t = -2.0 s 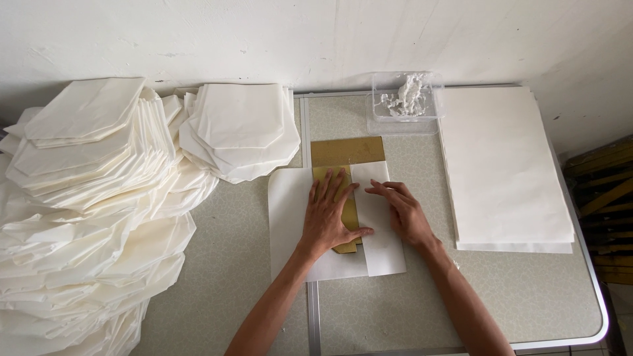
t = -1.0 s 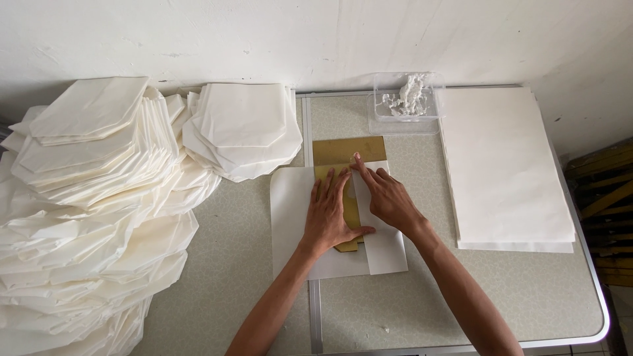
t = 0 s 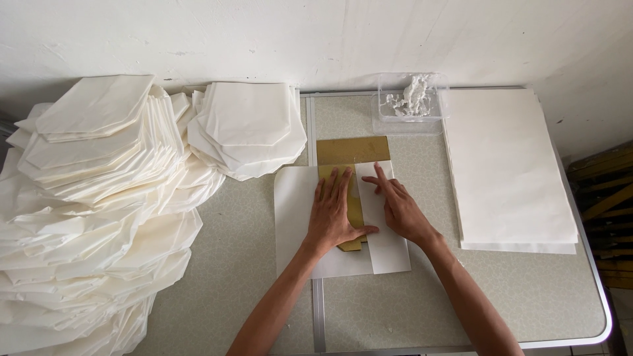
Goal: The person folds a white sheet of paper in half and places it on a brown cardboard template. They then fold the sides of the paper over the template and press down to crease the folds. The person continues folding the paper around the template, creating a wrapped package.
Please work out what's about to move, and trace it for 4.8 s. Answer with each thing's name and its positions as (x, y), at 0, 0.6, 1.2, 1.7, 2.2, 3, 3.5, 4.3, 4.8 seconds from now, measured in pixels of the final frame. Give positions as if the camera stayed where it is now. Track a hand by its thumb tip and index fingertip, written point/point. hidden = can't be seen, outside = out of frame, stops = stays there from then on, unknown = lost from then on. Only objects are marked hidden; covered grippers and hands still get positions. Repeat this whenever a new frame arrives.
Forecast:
left hand: (380, 237)/(351, 172) (379, 236)/(364, 186) (378, 239)/(364, 185) (364, 208)/(365, 185) stops
right hand: (390, 198)/(377, 164) (398, 209)/(373, 201) (390, 214)/(367, 221) (389, 215)/(366, 217) (391, 221)/(367, 226) (391, 217)/(368, 222) (399, 226)/(369, 235) (396, 224)/(369, 228) (391, 223)/(366, 236)

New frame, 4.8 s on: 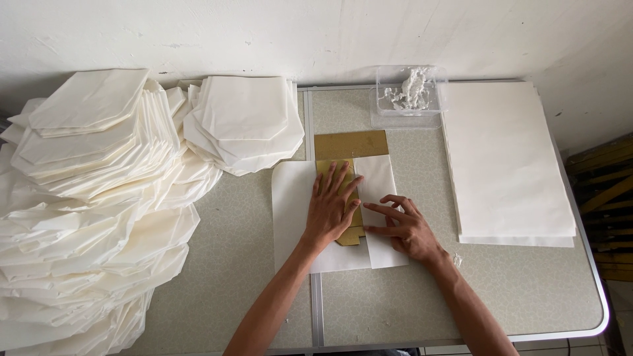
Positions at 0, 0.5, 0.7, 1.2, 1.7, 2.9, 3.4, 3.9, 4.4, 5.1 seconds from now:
left hand: (362, 200)/(362, 180) (361, 199)/(363, 179) (362, 199)/(363, 179) (349, 187)/(351, 175) (362, 203)/(370, 183) (362, 201)/(366, 183) stops
right hand: (390, 217)/(364, 230) (385, 216)/(363, 228) (390, 215)/(369, 229) (390, 217)/(370, 218) (400, 205)/(386, 205) (390, 125)/(415, 88) (395, 128)/(416, 89) (407, 117)/(406, 110) (404, 125)/(398, 109) (376, 242)/(370, 231)

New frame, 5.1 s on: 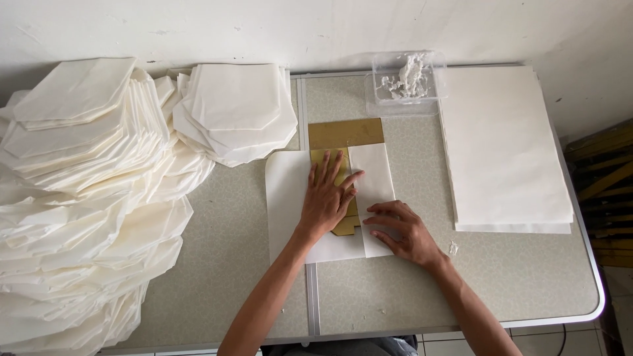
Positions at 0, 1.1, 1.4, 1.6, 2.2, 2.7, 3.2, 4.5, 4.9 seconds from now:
left hand: (356, 188)/(363, 174) (357, 188)/(363, 174) (357, 188)/(363, 173) (356, 188)/(362, 172) (357, 188)/(362, 172) (357, 188)/(362, 173) (357, 188)/(363, 174) (364, 200)/(371, 192) (362, 197)/(371, 192)
right hand: (371, 232)/(364, 222) (383, 248)/(373, 227) (372, 239)/(365, 229) (366, 260)/(364, 245) (366, 265)/(361, 253) (372, 240)/(368, 236) (377, 254)/(372, 255) (370, 234)/(367, 211) (369, 243)/(362, 238)

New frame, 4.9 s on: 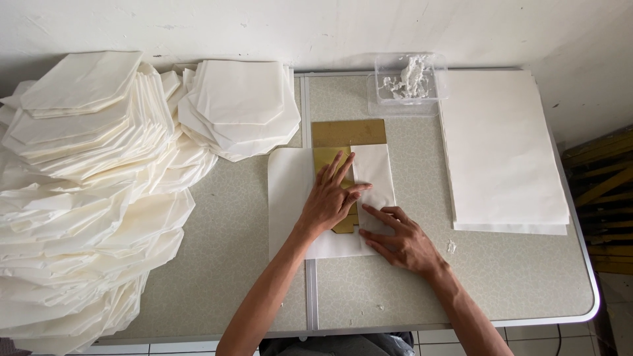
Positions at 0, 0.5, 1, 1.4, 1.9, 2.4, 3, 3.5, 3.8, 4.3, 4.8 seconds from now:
left hand: (362, 194)/(370, 190) (362, 194)/(369, 189) (361, 193)/(368, 189) (360, 192)/(368, 188) (356, 188)/(364, 186) (333, 169)/(338, 167) (285, 185)/(274, 189) (333, 175)/(326, 185) (351, 178)/(344, 184) (356, 185)/(351, 186) (362, 187)/(354, 186)
right hand: (367, 239)/(361, 234) (370, 242)/(362, 238) (373, 247)/(364, 248) (371, 256)/(363, 256) (397, 178)/(393, 153) (389, 176)/(383, 161) stops

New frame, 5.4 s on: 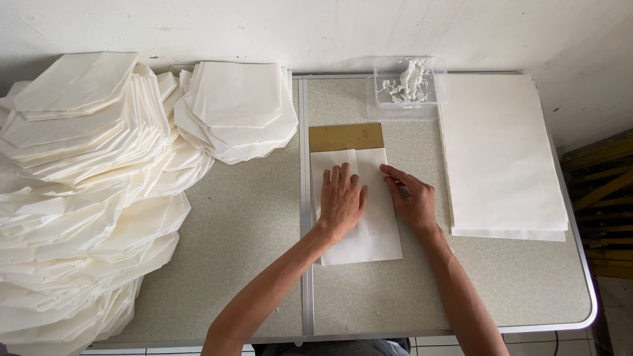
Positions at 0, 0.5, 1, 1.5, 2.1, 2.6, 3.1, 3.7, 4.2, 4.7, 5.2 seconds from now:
white sheet of paper: (358, 207) (355, 204) (355, 204) (356, 205) (355, 203) (354, 204) (355, 204) (354, 204) (354, 203) (348, 200) (344, 199)
left hand: (364, 188)/(352, 188) (367, 249)/(357, 207) (370, 264)/(364, 202) (360, 180)/(357, 156) (367, 226)/(370, 205) (351, 175)/(357, 164) (360, 235)/(365, 217) (341, 234)/(350, 217) (329, 203)/(315, 191) (321, 195)/(308, 174) (316, 199)/(307, 183)
right hand: (391, 179)/(383, 164) (391, 178)/(383, 164) (389, 179)/(383, 164) (389, 180)/(384, 166) (385, 182)/(382, 166) (387, 181)/(381, 167) (386, 181)/(381, 169) (391, 179)/(388, 160) (391, 183)/(393, 163) (389, 186)/(406, 151) (377, 185)/(404, 140)

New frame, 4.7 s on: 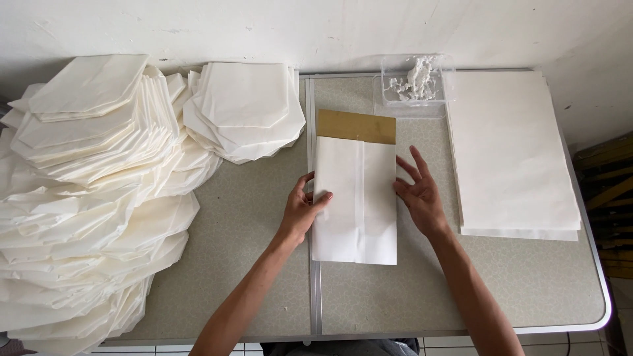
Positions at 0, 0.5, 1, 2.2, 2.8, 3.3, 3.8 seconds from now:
white sheet of paper: (356, 200) (352, 198) (350, 197) (350, 198) (351, 196) (349, 188) (350, 188)
brown cardboard template: (356, 127) (349, 127) (344, 130) (344, 130) (345, 129) (339, 123) (339, 122)
left hand: (329, 195)/(316, 173) (324, 199)/(314, 183) (340, 188)/(362, 168) (381, 178)/(383, 155) (338, 173)/(344, 155) (336, 167)/(339, 146) (336, 166)/(337, 148)
right hand: (398, 185)/(414, 149) (385, 184)/(412, 139) (385, 157)/(408, 122) (383, 246)/(400, 183) (325, 205)/(340, 150) (308, 221)/(318, 163) (324, 261)/(332, 173)

